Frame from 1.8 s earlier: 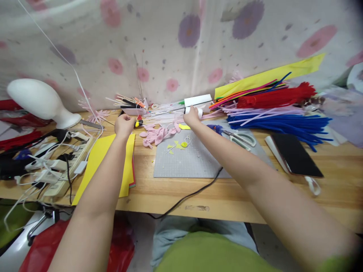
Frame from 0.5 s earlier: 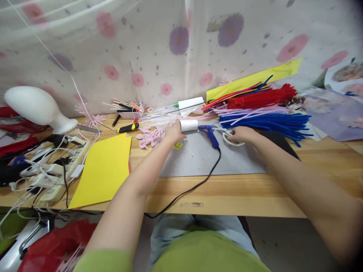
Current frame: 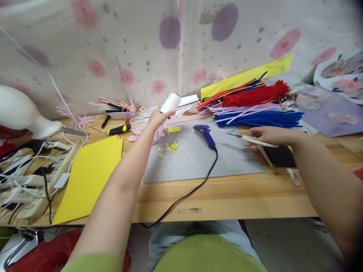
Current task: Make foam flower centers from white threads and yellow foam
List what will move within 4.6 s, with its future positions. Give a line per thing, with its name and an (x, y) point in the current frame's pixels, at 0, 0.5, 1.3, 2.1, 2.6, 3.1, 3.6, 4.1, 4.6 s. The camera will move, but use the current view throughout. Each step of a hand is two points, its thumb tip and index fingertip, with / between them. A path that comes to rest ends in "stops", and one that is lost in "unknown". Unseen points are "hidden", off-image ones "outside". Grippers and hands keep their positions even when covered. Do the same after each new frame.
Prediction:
white thread spool: (170, 104) (152, 96) (148, 107) (152, 99) (151, 106) stops
white-handled scissors: (250, 140) (223, 149) (173, 138) (202, 132) (216, 128) (222, 134) stops
length of white thread: hidden hidden (148, 130) (136, 105) (124, 84) (115, 83) (137, 115) (150, 134) (151, 130)
left hand: (175, 112)/(168, 111) (156, 108)/(151, 107) (151, 116)/(147, 114) (157, 101)/(143, 97) (131, 84)/(123, 77) (115, 81)/(117, 77) (126, 101)/(134, 93) (117, 123)/(119, 117) (118, 111)/(122, 114)
right hand: (244, 146)/(250, 142) (219, 156)/(219, 154) (169, 145)/(179, 141) unknown

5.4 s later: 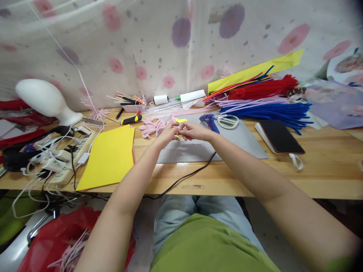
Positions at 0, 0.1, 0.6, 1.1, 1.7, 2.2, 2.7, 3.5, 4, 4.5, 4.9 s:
length of white thread: (179, 128) (180, 128) (183, 127) (178, 128) (178, 129) (180, 127) (179, 130) (182, 125) (180, 126) (182, 125) (167, 120)
left hand: (180, 132)/(181, 125) (183, 132)/(183, 127) (178, 130)/(178, 124) (176, 128)/(177, 123) (177, 129)/(176, 127) (179, 131)/(178, 133) (177, 126)/(177, 128) (180, 125)/(181, 127) unknown
right hand: (179, 133)/(180, 132) (180, 134)/(181, 133) (188, 129)/(190, 128) (180, 128)/(177, 132) (178, 131)/(181, 133) (182, 123)/(181, 126) (178, 130)/(183, 134) (181, 125)/(182, 125) (179, 125)/(180, 127) (182, 120)/(186, 121) (194, 113)/(193, 112)

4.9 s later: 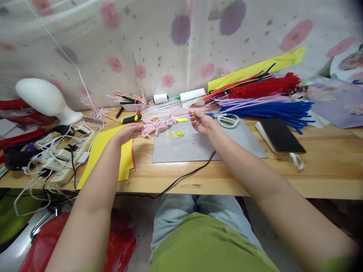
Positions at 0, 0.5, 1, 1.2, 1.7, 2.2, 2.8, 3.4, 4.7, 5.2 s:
length of white thread: (167, 119) (166, 126) (163, 122) (162, 130) (171, 123) (179, 129) (175, 133) (176, 133) (179, 132) (180, 128)
left hand: (145, 127)/(143, 130) (133, 132)/(132, 133) (131, 124)/(130, 125) (131, 125)/(132, 125) (159, 124)/(156, 122) (180, 128)/(178, 128) (179, 131)/(174, 125) (179, 132)/(174, 124) (184, 131)/(181, 127) (181, 126)/(182, 130)
right hand: (194, 111)/(193, 111) (198, 118)/(200, 119) (188, 115)/(191, 117) (189, 122)/(190, 123) (182, 124)/(185, 122) (180, 129)/(185, 123) (180, 133)/(183, 126) (175, 135)/(179, 126) (181, 131)/(181, 132) (181, 125)/(184, 127)

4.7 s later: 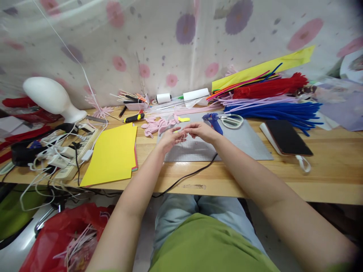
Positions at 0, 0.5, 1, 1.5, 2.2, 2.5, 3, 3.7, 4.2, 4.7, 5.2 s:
length of white thread: (183, 131) (184, 128) (178, 123) (172, 128) (183, 131) (183, 130) (182, 130) (183, 127) (181, 127) (182, 132) (174, 130)
left hand: (187, 131)/(184, 127) (185, 126)/(185, 129) (178, 116)/(178, 119) (164, 118)/(163, 119) (183, 130)/(185, 132) (183, 130)/(184, 133) (185, 128)/(184, 132) (183, 130)/(183, 130) (183, 125)/(185, 129) (183, 128)/(183, 130) (178, 132)/(174, 136)
right hand: (185, 131)/(184, 131) (184, 125)/(187, 126) (180, 127)/(180, 123) (183, 131)/(186, 132) (183, 128)/(185, 129) (182, 128)/(185, 128) (183, 128)/(181, 129) (183, 121)/(187, 123) (180, 125)/(182, 126) (182, 133)/(183, 134) (223, 137)/(225, 140)

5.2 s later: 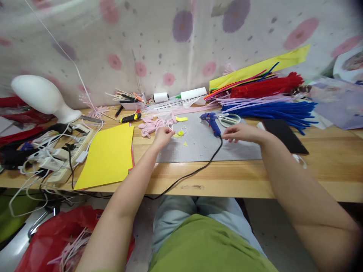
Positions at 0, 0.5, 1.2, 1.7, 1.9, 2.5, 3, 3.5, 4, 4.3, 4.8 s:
white-handled scissors: (227, 119) (225, 121) (241, 131) (248, 134) (236, 132) (184, 136) (178, 133) (189, 115) (201, 124) (184, 136) (182, 137)
length of white thread: (172, 130) (171, 131) (171, 132) (172, 133) (170, 130) (166, 129) (166, 128) (164, 132) (167, 128) (166, 128) (164, 131)
left hand: (175, 132)/(172, 136) (174, 134)/(173, 138) (176, 131)/(174, 134) (175, 132)/(172, 135) (173, 130)/(173, 134) (166, 132)/(167, 134) (166, 133)/(168, 133) (168, 135)/(167, 138) (165, 123)/(164, 124) (159, 124)/(161, 124) (158, 124)/(158, 124)
right hand: (221, 137)/(223, 140) (230, 125)/(232, 122) (244, 136)/(248, 134) (251, 143)/(250, 140) (238, 143)/(233, 139) (183, 129)/(183, 146) (177, 122)/(176, 140) (189, 105)/(187, 119) (200, 114)/(196, 132) (185, 128)/(182, 146) (183, 127)/(180, 147)

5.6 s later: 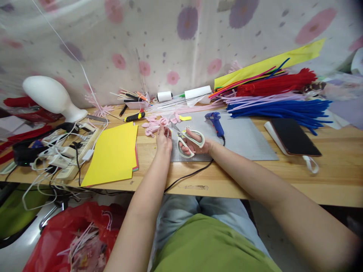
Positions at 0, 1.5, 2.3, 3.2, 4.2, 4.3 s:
white-handled scissors: (184, 137) (188, 133) (191, 132) (262, 86) (234, 122) (234, 122)
length of white thread: (168, 130) (165, 128) (168, 132) (170, 130) (171, 123) (176, 123)
left hand: (162, 125)/(162, 124) (161, 123)/(161, 122) (171, 125)/(170, 127) (174, 126)/(172, 130) (173, 126)/(172, 130) (177, 125)/(177, 130)
right hand: (185, 127)/(182, 146) (185, 133)/(187, 142) (186, 136)/(193, 139) (254, 94)/(269, 95) unknown

